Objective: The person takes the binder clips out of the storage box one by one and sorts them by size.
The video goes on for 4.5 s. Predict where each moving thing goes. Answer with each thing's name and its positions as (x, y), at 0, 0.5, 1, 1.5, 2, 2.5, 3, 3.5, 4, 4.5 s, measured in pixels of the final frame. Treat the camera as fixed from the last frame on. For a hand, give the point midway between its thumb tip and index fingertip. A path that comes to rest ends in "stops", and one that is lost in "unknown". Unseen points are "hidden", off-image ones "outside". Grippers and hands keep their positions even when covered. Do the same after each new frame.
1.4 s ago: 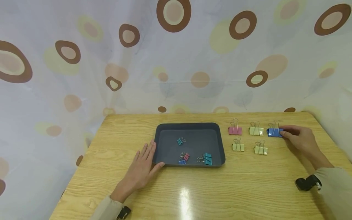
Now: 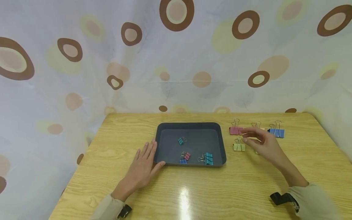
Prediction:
medium teal binder clip: (208, 159) (208, 159) (208, 159) (208, 159) (206, 158) (207, 159) (209, 153) (224, 153) (247, 151) (271, 146)
right hand: (244, 135) (226, 140) (212, 147) (209, 155) (207, 158) (208, 159) (212, 151) (227, 150) (250, 149) (273, 144)

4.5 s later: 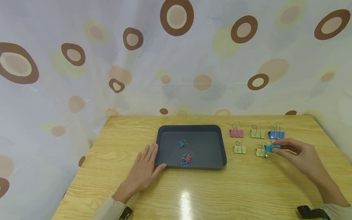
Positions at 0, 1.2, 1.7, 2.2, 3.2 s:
medium teal binder clip: (272, 148) (283, 156) stops
right hand: (273, 146) (284, 153) (286, 150) (279, 142) (218, 140)

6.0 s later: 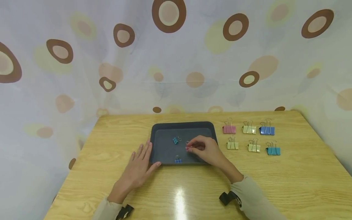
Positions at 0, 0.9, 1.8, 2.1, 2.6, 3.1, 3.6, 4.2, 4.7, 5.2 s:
small pink binder clip: (188, 149) (215, 158) (233, 162) (234, 162) stops
right hand: (192, 147) (218, 156) (236, 158) (236, 159) (237, 157) (231, 152) (206, 148) (186, 153) (182, 158) (182, 158)

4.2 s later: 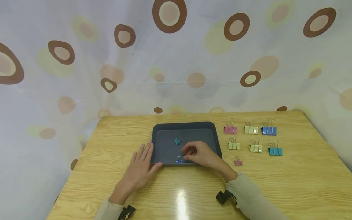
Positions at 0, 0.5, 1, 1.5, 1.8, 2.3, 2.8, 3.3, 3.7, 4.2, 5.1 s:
small blue binder clip: (180, 161) (179, 162) (179, 161) (184, 154) (193, 154) (211, 156) (231, 159) (250, 161) (257, 164) (258, 165) (260, 166)
right hand: (187, 153) (183, 158) (184, 159) (189, 152) (197, 152) (215, 154) (235, 156) (253, 159) (259, 161) (261, 163) (251, 153)

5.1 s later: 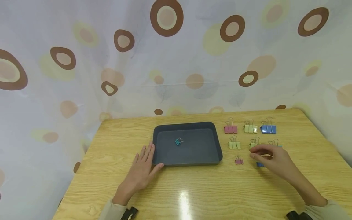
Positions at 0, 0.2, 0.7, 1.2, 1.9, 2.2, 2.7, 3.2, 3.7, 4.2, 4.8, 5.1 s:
small teal binder clip: (178, 142) (178, 142) (178, 142) (178, 142) (178, 142) (177, 142) (174, 144) (173, 145) (176, 147) (182, 147) (197, 148) (206, 151)
right hand: (252, 151) (240, 150) (218, 148) (200, 147) (187, 142) (183, 141) (178, 143) (179, 144) (181, 144) (187, 145) (202, 146) (211, 149)

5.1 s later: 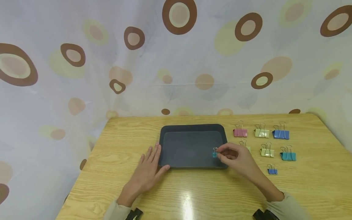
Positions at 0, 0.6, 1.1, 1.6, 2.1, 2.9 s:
small teal binder clip: (215, 155) (236, 154) (250, 155) (261, 160) (277, 163) (293, 173)
right hand: (219, 153) (240, 152) (254, 153) (265, 158) (280, 161) (295, 169)

